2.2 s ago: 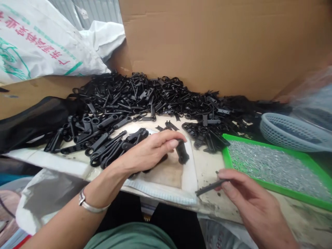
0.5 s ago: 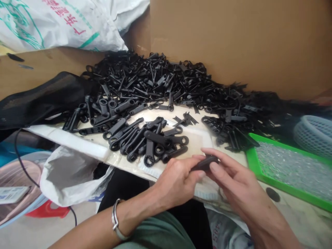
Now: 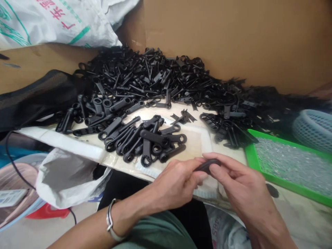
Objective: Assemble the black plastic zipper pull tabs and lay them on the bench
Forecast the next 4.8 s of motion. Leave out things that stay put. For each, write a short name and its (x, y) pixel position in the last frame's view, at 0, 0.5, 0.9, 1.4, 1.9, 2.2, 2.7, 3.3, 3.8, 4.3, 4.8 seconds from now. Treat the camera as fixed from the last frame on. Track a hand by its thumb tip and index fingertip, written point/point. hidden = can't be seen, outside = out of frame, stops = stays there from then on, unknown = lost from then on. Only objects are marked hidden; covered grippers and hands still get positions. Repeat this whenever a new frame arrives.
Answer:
black plastic ring-ended pull tab: (205, 167) (204, 165) (201, 159) (202, 167) (197, 150) (203, 152) (203, 159) (213, 168) (212, 168) (210, 168) (207, 161)
flat black plastic tab cover: (209, 165) (207, 163) (203, 157) (205, 166) (198, 147) (203, 150) (204, 156) (216, 166) (215, 166) (213, 167) (209, 158)
left hand: (205, 175)/(209, 184) (206, 174)/(213, 169) (201, 165)/(204, 170) (208, 174)/(209, 176) (205, 151)/(210, 151) (211, 152)/(217, 147) (212, 162)/(214, 163) (212, 177)/(218, 172) (210, 176)/(217, 173) (207, 175)/(214, 168) (213, 163)/(216, 160)
right hand: (208, 164)/(203, 156) (205, 160)/(202, 155) (205, 154)/(198, 147) (208, 161)/(203, 156) (213, 154)/(208, 147) (201, 165)/(199, 160) (212, 171)/(207, 166) (219, 163)/(215, 158) (208, 167)/(211, 164) (206, 166)/(208, 161) (222, 154)/(215, 145)

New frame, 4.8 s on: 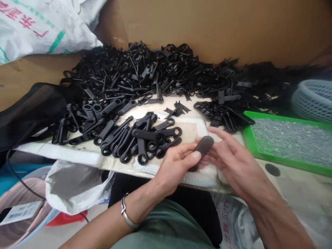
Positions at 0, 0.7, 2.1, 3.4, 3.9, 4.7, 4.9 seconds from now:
black plastic ring-ended pull tab: (201, 151) (236, 189) (156, 142) hidden hidden (156, 152) (156, 152)
flat black plastic tab cover: (203, 148) (238, 183) (162, 141) hidden hidden (156, 145) (156, 145)
black plastic ring-ended pull tab: hidden hidden hidden hidden (199, 134) (220, 137) (213, 138)
flat black plastic tab cover: hidden hidden hidden (270, 157) (251, 157) (240, 147) (234, 147)
left hand: (206, 152)/(210, 149) (218, 181)/(221, 174) (175, 152)/(183, 142) (210, 125)/(206, 129) (189, 127)/(191, 127) (186, 173)/(198, 173) (186, 162)/(189, 163)
right hand: (215, 142)/(209, 134) (229, 181)/(225, 173) (195, 131)/(190, 131) (264, 161)/(261, 152) (266, 164)/(249, 151) (227, 144)/(238, 141) (224, 147)/(234, 143)

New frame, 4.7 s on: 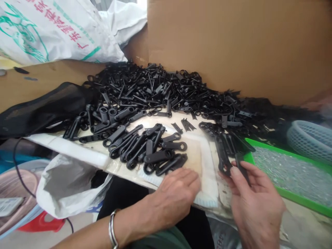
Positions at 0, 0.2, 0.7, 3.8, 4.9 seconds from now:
black plastic ring-ended pull tab: (223, 158) (217, 158) (206, 163) hidden hidden
flat black plastic tab cover: (242, 171) (236, 170) (229, 173) hidden hidden
left hand: (189, 189)/(201, 191) (189, 178)/(191, 179) (203, 163)/(203, 152) unknown
right hand: (230, 166)/(240, 164) (227, 168)/(236, 166) (216, 175)/(225, 168) unknown

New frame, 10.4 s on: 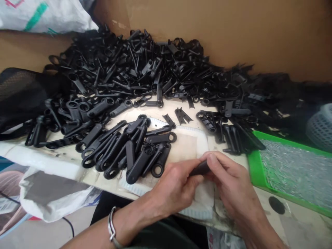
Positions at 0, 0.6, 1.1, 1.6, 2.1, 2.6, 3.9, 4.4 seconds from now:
black plastic ring-ended pull tab: (200, 169) (164, 144) hidden hidden hidden hidden hidden hidden
flat black plastic tab cover: (202, 167) (167, 144) hidden hidden hidden hidden hidden hidden
black plastic ring-ended pull tab: hidden hidden (177, 144) (175, 142) (203, 144) (209, 140) (187, 151) (189, 161)
flat black plastic tab cover: hidden hidden hidden hidden (220, 138) (250, 160) (190, 144) (192, 154)
left hand: (199, 178)/(212, 160) (171, 166)/(180, 161) (188, 150)/(190, 136) (173, 129)/(183, 133) (212, 153)/(206, 146) (217, 141)/(211, 140) (189, 156)/(201, 138) (192, 159)/(208, 153)
right hand: (205, 156)/(198, 162) (213, 129)/(213, 121) (189, 133)/(183, 127) (188, 124)/(185, 124) (222, 148)/(221, 145) (242, 167)/(240, 160) (192, 163)/(194, 147) (195, 165)/(198, 154)

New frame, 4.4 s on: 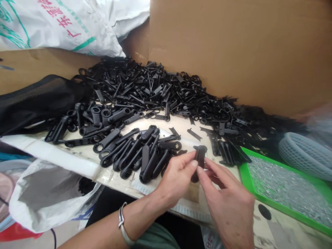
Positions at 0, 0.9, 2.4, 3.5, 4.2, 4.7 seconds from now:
black plastic ring-ended pull tab: (198, 163) (202, 170) (206, 170) (203, 186) (181, 170) (183, 166)
flat black plastic tab cover: (200, 158) (207, 169) (213, 172) (206, 184) hidden hidden
black plastic ring-ended pull tab: hidden (200, 156) (200, 156) (200, 156) (199, 159) (214, 163)
left hand: (201, 161)/(213, 157) (203, 177)/(213, 182) (209, 173)/(201, 159) (195, 193)/(205, 185) (179, 180)/(190, 164) (198, 178)/(197, 157)
right hand: (204, 166)/(203, 159) (205, 167)/(200, 158) (215, 170)/(218, 167) (195, 184)/(197, 182) (200, 153)/(203, 145) (207, 157)/(216, 139)

